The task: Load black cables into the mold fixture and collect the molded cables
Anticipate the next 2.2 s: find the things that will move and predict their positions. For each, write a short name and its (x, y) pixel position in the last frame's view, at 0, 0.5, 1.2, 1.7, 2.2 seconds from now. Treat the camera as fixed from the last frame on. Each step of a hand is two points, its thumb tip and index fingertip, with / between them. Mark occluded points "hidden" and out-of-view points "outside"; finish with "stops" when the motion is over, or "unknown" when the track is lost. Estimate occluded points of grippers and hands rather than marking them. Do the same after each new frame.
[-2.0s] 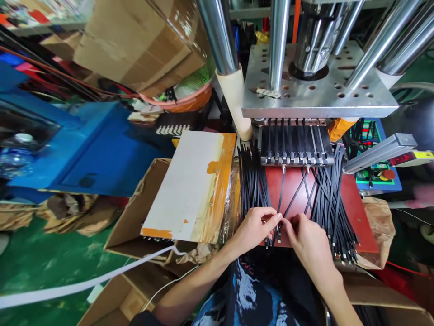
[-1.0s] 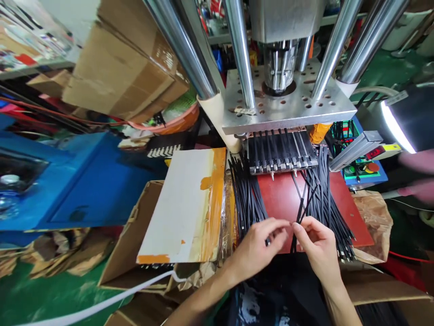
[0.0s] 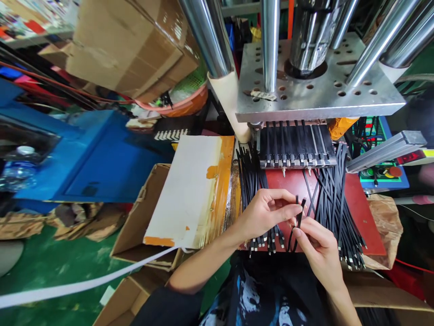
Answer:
pair of black flat cables: (296, 224) (287, 199) (322, 141) stops
left hand: (308, 211)/(301, 212) (300, 159)/(293, 165) (313, 169)/(321, 159) (312, 166)/(317, 159) (324, 176)/(325, 155)
right hand: (293, 231)/(291, 239) (283, 239)/(289, 253) (315, 134)/(319, 143) (318, 135)/(318, 139) (335, 148)/(321, 140)

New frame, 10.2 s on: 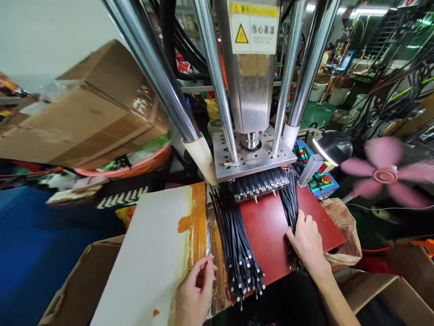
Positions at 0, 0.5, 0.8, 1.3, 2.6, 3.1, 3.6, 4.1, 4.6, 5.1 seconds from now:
bunch of molded black cables: hidden hidden hidden hidden (254, 177) (252, 177) (268, 247) (282, 264) (281, 261) (286, 274)
left hand: (212, 263)/(213, 259) (214, 260)/(213, 257) (217, 243)/(214, 242) (221, 240)/(218, 243) (219, 240)/(222, 243) (216, 243)/(220, 245) (234, 275)/(260, 234) (290, 300)/(297, 272) (292, 313)/(299, 301) (296, 318)/outside
right hand: (292, 226)/(299, 214) (312, 207)/(310, 208) (313, 207)/(310, 210) (313, 206)/(311, 210) (255, 161)/(255, 158) (246, 159)/(249, 157) (279, 235)/(275, 235) (286, 234)/(285, 234) (284, 230)/(284, 232) unknown

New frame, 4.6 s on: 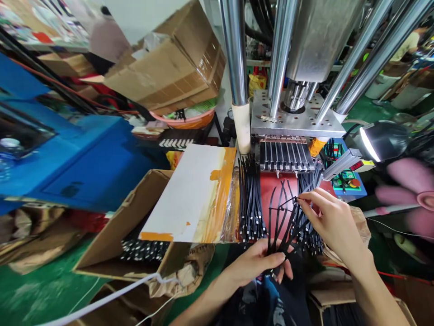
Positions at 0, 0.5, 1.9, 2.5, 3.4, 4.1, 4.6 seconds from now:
bunch of molded black cables: (285, 226) (288, 235) (203, 174) stops
pair of black flat cables: hidden hidden hidden (274, 202) (279, 209) (269, 194) (268, 155)
left hand: (285, 259)/(291, 259) (287, 264)/(288, 280) (237, 227)/(243, 219) (284, 221)/(288, 230) (285, 189)/(287, 194) (277, 171)/(280, 177) (261, 145)/(263, 139)

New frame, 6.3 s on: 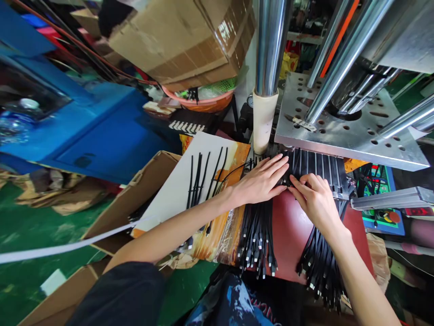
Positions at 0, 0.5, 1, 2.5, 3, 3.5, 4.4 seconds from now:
pair of black flat cables: hidden hidden hidden (295, 269) (289, 252) (298, 275) (285, 199)
left hand: (284, 187)/(288, 167) (285, 187)/(289, 164) (291, 154)/(287, 152) (304, 307)/(286, 318) (306, 234)/(302, 231) (325, 266)/(307, 263) (301, 169)/(292, 174)
right hand: (291, 187)/(288, 176) (297, 183)/(290, 170) (301, 150)/(293, 144) (296, 266)/(298, 284) (288, 274)/(288, 285) (300, 259)/(295, 257) (274, 250)/(272, 254)

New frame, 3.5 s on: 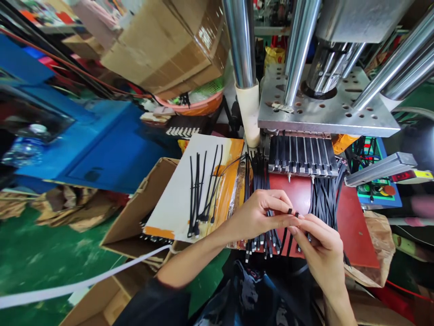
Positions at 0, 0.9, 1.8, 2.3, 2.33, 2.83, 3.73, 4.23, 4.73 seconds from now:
pair of black flat cables: (288, 237) (277, 181) (288, 153) (292, 151) (292, 151) (294, 153) (290, 152) stops
pair of black flat cables: hidden hidden hidden hidden hidden hidden (323, 208) (325, 214) (306, 231)
left hand: (307, 224)/(296, 229) (290, 152)/(282, 158) (283, 140)/(285, 134) (289, 179)/(295, 167) (291, 180)/(297, 167) (298, 163)/(296, 145) (260, 195)/(254, 201) (287, 213)/(286, 227) (304, 269)/(290, 277)
right hand: (292, 229)/(287, 228) (272, 228)/(272, 233) (290, 149)/(298, 159) (289, 146)/(295, 150) (290, 145)/(295, 149) (307, 155)/(297, 145) (322, 212)/(328, 222) (321, 222)/(322, 231) (303, 231)/(295, 230)

